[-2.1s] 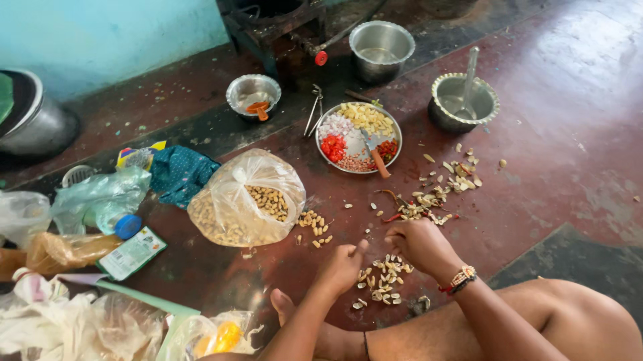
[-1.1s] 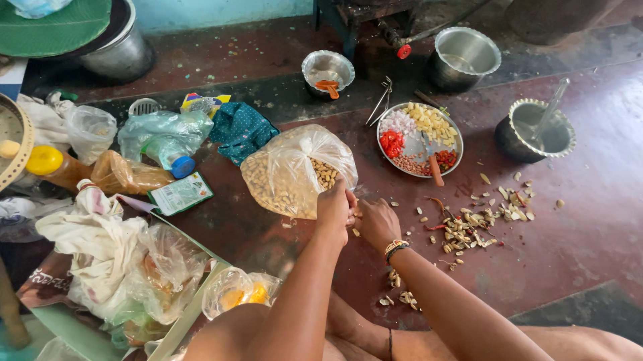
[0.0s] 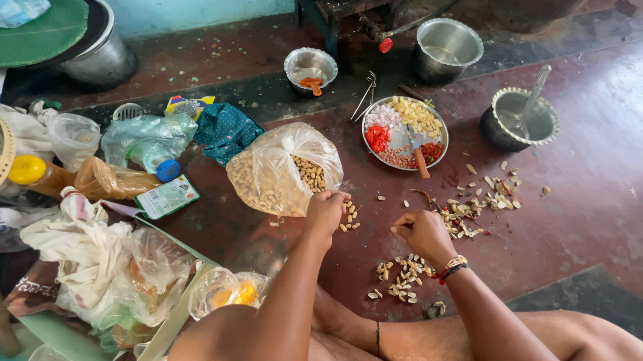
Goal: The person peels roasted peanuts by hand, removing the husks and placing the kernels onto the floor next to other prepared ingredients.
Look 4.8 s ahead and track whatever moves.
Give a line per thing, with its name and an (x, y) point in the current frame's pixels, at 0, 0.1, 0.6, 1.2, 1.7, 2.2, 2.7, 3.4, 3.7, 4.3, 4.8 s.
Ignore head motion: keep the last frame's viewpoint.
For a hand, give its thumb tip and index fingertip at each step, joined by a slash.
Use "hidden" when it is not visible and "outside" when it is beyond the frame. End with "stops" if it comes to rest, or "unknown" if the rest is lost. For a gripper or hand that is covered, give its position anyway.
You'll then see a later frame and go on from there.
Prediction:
peanut in shell: (392, 230) (394, 231) (405, 220) (410, 214) (422, 208) (421, 230) hidden hidden hidden hidden hidden
peanut in shell: hidden hidden hidden hidden hidden hidden hidden (390, 232) (399, 224) stops
left hand: (341, 194)/(349, 198) (344, 192)/(350, 205) (400, 221)/(397, 217) (408, 215)/(406, 214) (395, 201)/(396, 201) (389, 239)/(381, 243) (353, 174)/(347, 198) (352, 186)/(357, 197) (387, 218)/(383, 216) (405, 224)/(402, 221) (406, 221)/(403, 219)
right hand: (394, 231)/(397, 230) (389, 236)/(396, 237) (411, 221)/(406, 217) (422, 217)/(413, 212) (435, 210)/(426, 203) (427, 231)/(419, 224) (353, 210)/(359, 203) (386, 230)/(393, 228) (403, 222)/(402, 224) (418, 217)/(411, 217) (413, 222)/(402, 219)

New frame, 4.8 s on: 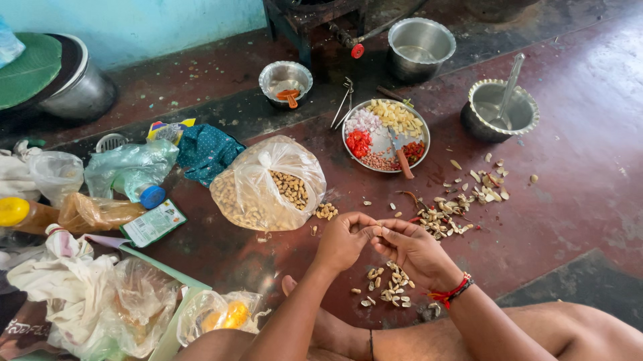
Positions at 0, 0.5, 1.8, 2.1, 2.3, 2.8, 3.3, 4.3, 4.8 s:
peanut in shell: (376, 230) (369, 241) hidden hidden hidden hidden hidden hidden hidden
left hand: (380, 229)/(378, 227) (370, 239)/(363, 239) (341, 243)/(337, 240) (340, 245)/(335, 240) (340, 244)/(335, 240) (345, 261)/(337, 254) (348, 227)/(346, 241) (324, 196)/(332, 209) (312, 191)/(317, 212)
right hand: (389, 229)/(377, 227) (377, 245)/(367, 245) (346, 317)/(353, 319) (336, 313)/(352, 324) (339, 303)/(346, 306) (362, 289)/(361, 283) (360, 279)/(359, 276) (383, 195)/(385, 193) (348, 232)/(339, 225)

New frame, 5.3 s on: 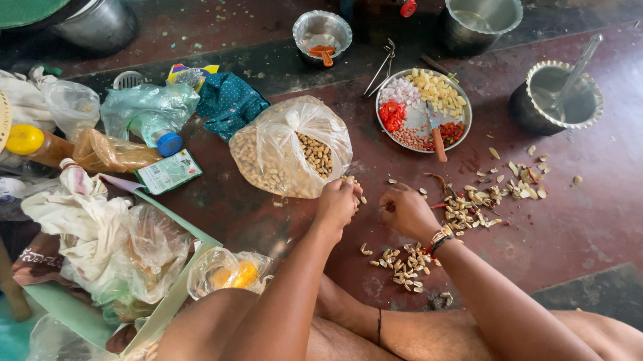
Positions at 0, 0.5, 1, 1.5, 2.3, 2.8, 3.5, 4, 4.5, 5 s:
peanut in shell: hidden (390, 206) (403, 203) (396, 202) (395, 207) hidden hidden hidden hidden hidden
left hand: (350, 178)/(358, 192) (354, 174)/(357, 201) (393, 203)/(387, 201) (398, 203)/(395, 201) (396, 208)/(392, 207) (390, 212)/(390, 241) (350, 163)/(346, 190) (348, 164)/(351, 189) (366, 185)/(369, 207) (383, 197)/(383, 200)
right hand: (385, 212)/(385, 204) (392, 205)/(396, 207) (408, 203)/(402, 200) (409, 202)/(401, 199) (400, 209)/(390, 210) (412, 223)/(407, 217) (382, 199)/(380, 193) (401, 232)/(407, 226) (411, 221)/(414, 216) (398, 217)/(398, 217)

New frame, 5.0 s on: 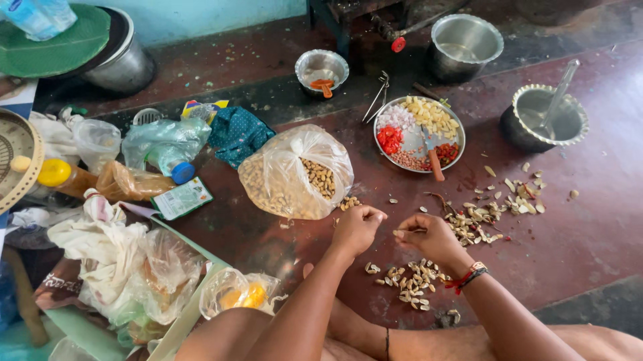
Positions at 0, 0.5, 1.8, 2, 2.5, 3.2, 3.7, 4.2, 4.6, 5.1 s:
peanut in shell: (398, 234) (399, 214) (386, 246) hidden hidden hidden hidden hidden hidden hidden
peanut in shell: hidden hidden hidden hidden hidden (402, 236) (403, 229) (404, 234) (399, 232) (394, 213)
left hand: (383, 212)/(384, 215) (397, 216)/(394, 212) (387, 224)/(396, 251) (362, 198)/(363, 218) (352, 184)/(353, 205) (367, 195)/(363, 219) (368, 197)/(363, 222) (367, 197)/(363, 223) (380, 215)/(376, 226) (394, 217)/(388, 214)
right hand: (398, 231)/(398, 231) (408, 217)/(401, 214) (403, 243)/(393, 235) (394, 217)/(389, 210) (377, 221)/(384, 218) (405, 237)/(409, 232) (405, 227)/(407, 231) (406, 235)/(409, 232) (399, 233)/(404, 232) (405, 214)/(396, 210)

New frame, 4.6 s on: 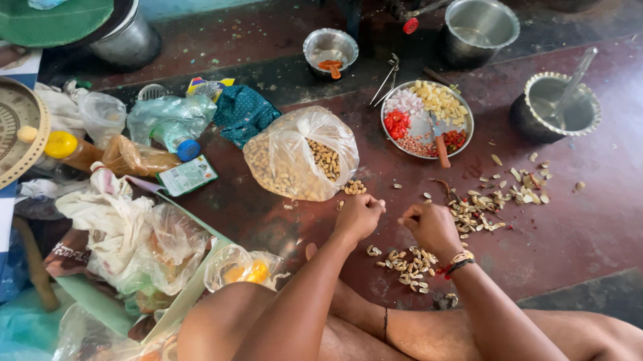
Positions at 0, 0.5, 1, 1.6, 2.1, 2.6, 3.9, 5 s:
peanut in shell: (401, 221) (396, 202) (393, 203) (401, 231) hidden hidden hidden hidden
peanut in shell: hidden hidden hidden hidden hidden hidden (391, 195) (402, 241)
left hand: (382, 203)/(378, 214) (396, 205)/(391, 203) (396, 198)/(395, 197) (394, 225)/(398, 233) (340, 170)/(343, 188) (339, 169)/(342, 191) (391, 194)/(390, 190) (391, 211)/(392, 234)
right hand: (401, 222)/(407, 221) (408, 203)/(399, 198) (405, 201)/(398, 198) (419, 221)/(414, 224) (375, 212)/(374, 207) (360, 227)/(354, 220) (401, 194)/(394, 192) (410, 213)/(404, 212)

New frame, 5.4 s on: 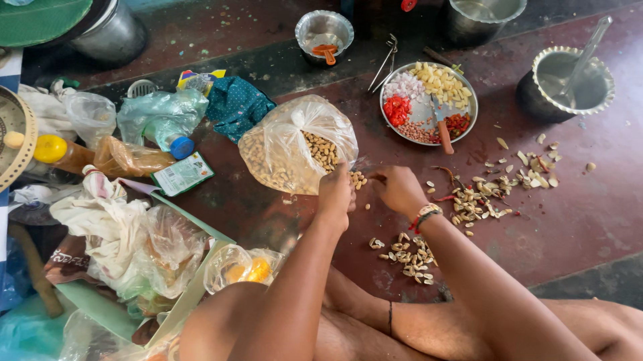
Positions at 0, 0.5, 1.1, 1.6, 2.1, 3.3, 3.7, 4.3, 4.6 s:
peanut in shell: hidden (366, 180) (394, 219) (408, 204) (410, 196) (411, 222) hidden hidden hidden
left hand: (343, 160)/(344, 183) (339, 152)/(341, 175) (370, 173)/(373, 205) (394, 189)/(393, 195) (412, 200)/(404, 193) (365, 166)/(374, 188) (344, 156)/(350, 182) (355, 165)/(359, 196) (372, 185)/(379, 187)
right hand: (372, 181)/(368, 173) (367, 184)/(374, 181) (393, 220)/(400, 218) (414, 207)/(410, 200) (423, 197)/(415, 193) (419, 220)/(416, 213) (382, 209)/(380, 204) (388, 206)/(390, 200) (387, 215)/(394, 213)

